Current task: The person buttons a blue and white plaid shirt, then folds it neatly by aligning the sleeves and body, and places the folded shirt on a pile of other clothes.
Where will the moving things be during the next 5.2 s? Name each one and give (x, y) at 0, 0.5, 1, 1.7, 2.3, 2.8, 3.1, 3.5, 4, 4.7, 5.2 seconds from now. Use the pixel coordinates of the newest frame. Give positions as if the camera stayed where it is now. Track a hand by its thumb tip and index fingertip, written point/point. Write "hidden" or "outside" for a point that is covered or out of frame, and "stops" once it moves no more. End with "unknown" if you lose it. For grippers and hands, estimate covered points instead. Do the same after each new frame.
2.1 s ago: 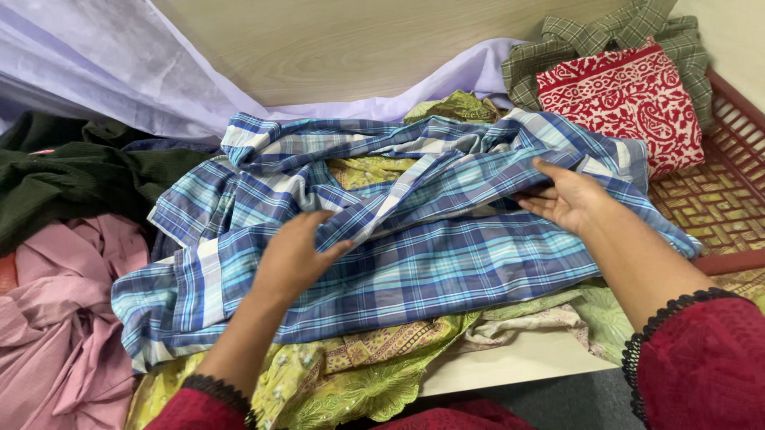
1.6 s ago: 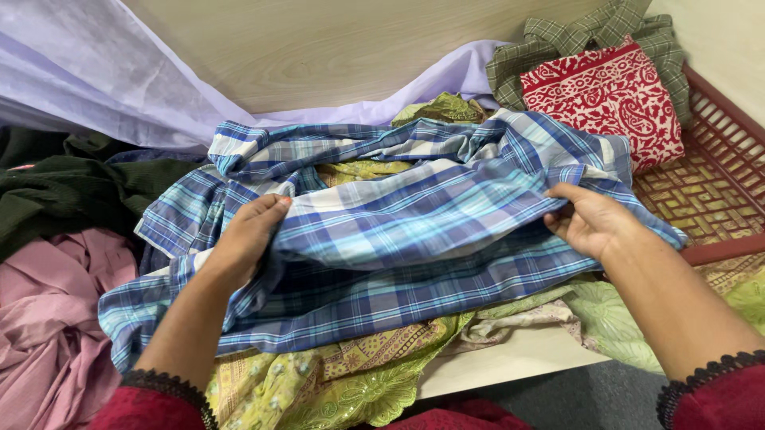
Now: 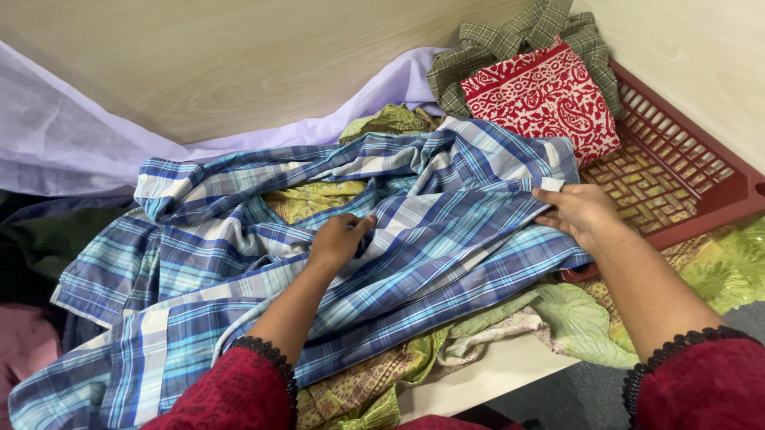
left hand: (373, 220)/(362, 232) (242, 319)/(228, 310) (199, 350)/(207, 333) (179, 391)/(161, 347) (101, 327)/(105, 331) (132, 334)/(118, 345) (119, 324)/(109, 332) (336, 303)/(324, 264) (248, 334)/(223, 294) (225, 252)/(221, 210) (233, 245)/(243, 222)
right hand: (537, 193)/(536, 196) (460, 234)/(463, 233) (402, 277)/(394, 278) (409, 265)/(401, 269) (407, 285)/(403, 277) (412, 307)/(435, 330) (426, 267)/(453, 278) (351, 293)/(342, 252) (436, 250)/(441, 211) (399, 171)/(392, 149) (411, 158)/(407, 146)

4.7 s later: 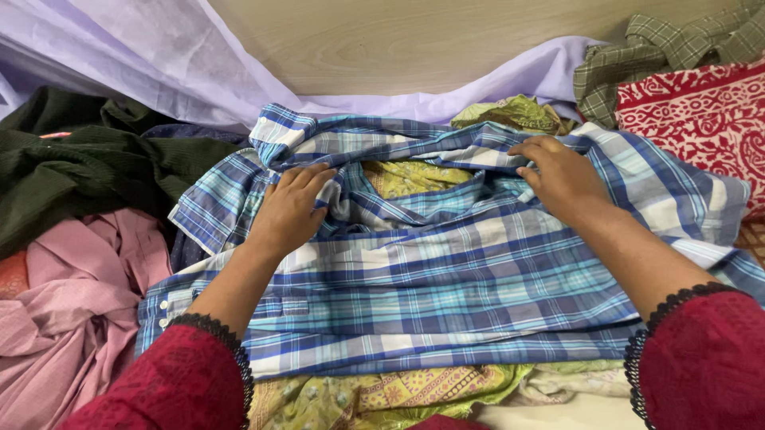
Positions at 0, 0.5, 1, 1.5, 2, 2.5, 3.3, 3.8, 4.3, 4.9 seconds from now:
blue and white plaid shirt: (436, 245) (436, 245) (439, 230) (431, 219) (432, 223) (425, 226) (424, 223) (429, 228) (430, 222) (433, 223)
left hand: (325, 213)/(331, 172) (331, 207)/(344, 188) (317, 161)/(329, 149) (290, 124)/(285, 113) (259, 144)/(253, 136) (213, 119)/(214, 127) (184, 187)/(149, 169) (215, 242)/(209, 250) (182, 240)/(174, 253) (159, 248)/(136, 240)
right hand: (519, 176)/(517, 150) (528, 163)/(527, 149) (577, 95)/(561, 92) (545, 87)/(551, 59) (516, 131)/(543, 56) (532, 93)/(534, 96) (524, 108)/(539, 86) (440, 211)/(482, 147) (431, 227)/(453, 188) (437, 220)/(456, 185)

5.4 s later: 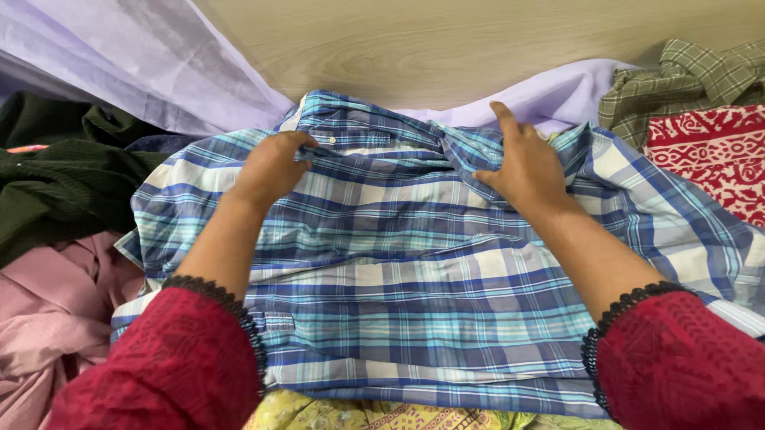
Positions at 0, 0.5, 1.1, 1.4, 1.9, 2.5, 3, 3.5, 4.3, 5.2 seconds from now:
blue and white plaid shirt: (430, 253) (430, 247) (437, 245) (445, 251) (453, 278) (453, 287) (445, 285) (453, 287) (451, 293) (460, 287)
left hand: (307, 164)/(311, 145) (321, 148)/(324, 134) (273, 160)/(276, 143) (223, 176)/(232, 158) (201, 278)/(192, 261) (226, 284)/(206, 260) (277, 251)/(251, 218) (325, 257)/(302, 188) (343, 243)/(334, 227) (492, 266)/(476, 219)
right hand: (476, 179)/(495, 106) (532, 101)/(537, 96) (573, 153)/(612, 120) (548, 199)/(576, 170) (596, 253)/(608, 238) (527, 283)/(570, 216) (503, 248)/(500, 215) (511, 226)/(499, 198) (574, 243)/(610, 223) (550, 225)/(543, 226)

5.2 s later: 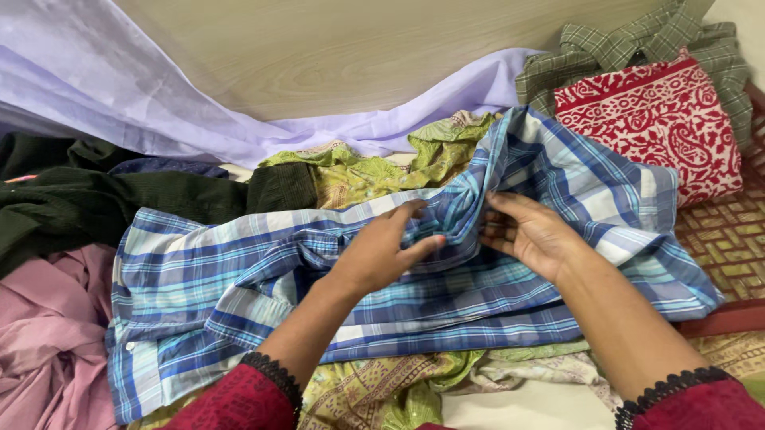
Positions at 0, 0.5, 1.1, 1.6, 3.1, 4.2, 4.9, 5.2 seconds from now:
blue and white plaid shirt: (418, 269) (424, 266) (425, 264) (432, 266) (430, 265) (426, 265) (433, 261) (422, 268)
left hand: (439, 243)/(423, 202) (474, 230)/(454, 206) (528, 270)/(527, 250) (509, 255)/(495, 226) (363, 204)/(362, 189) (497, 281)/(497, 280) (485, 284)/(491, 269) (499, 291)/(501, 292)
right hand: (495, 199)/(490, 201) (509, 200)/(516, 189) (522, 145)/(537, 138) (542, 156)/(567, 133) (520, 180)/(519, 149) (554, 130)/(556, 123) (492, 201)/(503, 160) (491, 220)/(507, 183)

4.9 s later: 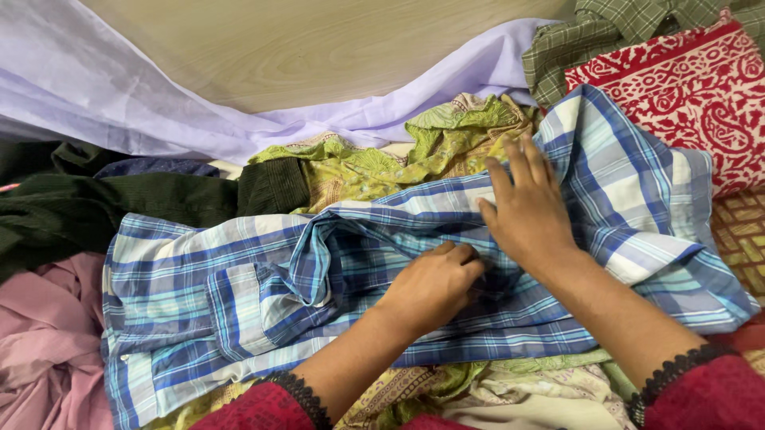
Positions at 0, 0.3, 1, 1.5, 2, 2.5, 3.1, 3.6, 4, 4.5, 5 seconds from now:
blue and white plaid shirt: (418, 269) (407, 276) (412, 280) (417, 278) (414, 283) (417, 284) (426, 272) (422, 270) (422, 267) stops
left hand: (473, 293)/(479, 276) (488, 300)/(491, 300) (327, 263)/(288, 227) (288, 276)/(279, 270) (235, 248)/(214, 226) (152, 265)/(170, 245) (181, 299)/(148, 286) (174, 286)/(165, 280) (139, 286)/(131, 279) (160, 284)/(111, 280) (280, 294)/(248, 260)
right hand: (480, 200)/(491, 155) (480, 221)/(496, 179) (470, 260)/(483, 208) (434, 290)/(452, 246) (472, 269)/(465, 262) (503, 293)/(475, 277) (434, 272)/(437, 234) (428, 278)/(432, 232) (428, 279)/(432, 232) (420, 272)/(432, 230) (356, 299)/(355, 251)

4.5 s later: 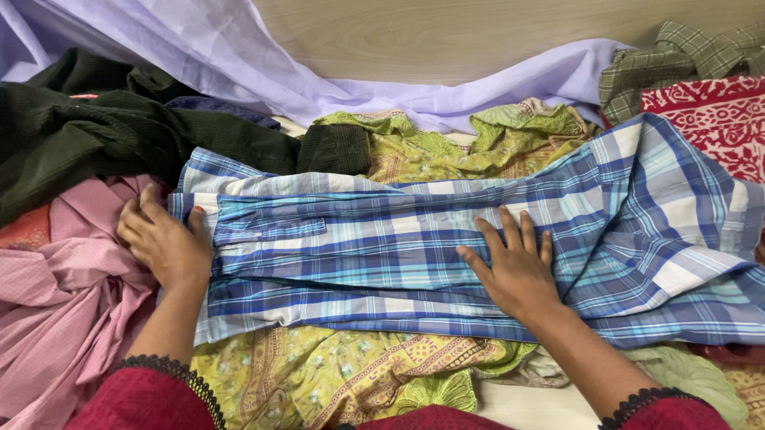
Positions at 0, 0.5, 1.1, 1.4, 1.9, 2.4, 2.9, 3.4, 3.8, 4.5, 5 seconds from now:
blue and white plaid shirt: (466, 251) (471, 246) (476, 243) (476, 245) (476, 246) (468, 245) (468, 244) (471, 246) (469, 245) (477, 246) (511, 245)
left hand: (205, 210)/(161, 193) (322, 245)/(297, 206) (212, 264)/(172, 241) (214, 258)/(177, 261) (222, 256)/(192, 244) (258, 266)/(238, 223) (251, 256)/(186, 228) (233, 249)/(216, 231) (225, 244)/(203, 215) (369, 215)/(335, 143) (384, 217)/(391, 198)
right hand: (462, 254)/(478, 219) (396, 266)/(402, 221) (419, 257)/(429, 212) (421, 256)/(433, 212) (421, 256)/(433, 214) (419, 256)/(434, 213) (422, 257)/(435, 214) (422, 257)/(436, 215) (421, 257)/(435, 215) (438, 220)/(446, 204) (461, 188)/(436, 205)

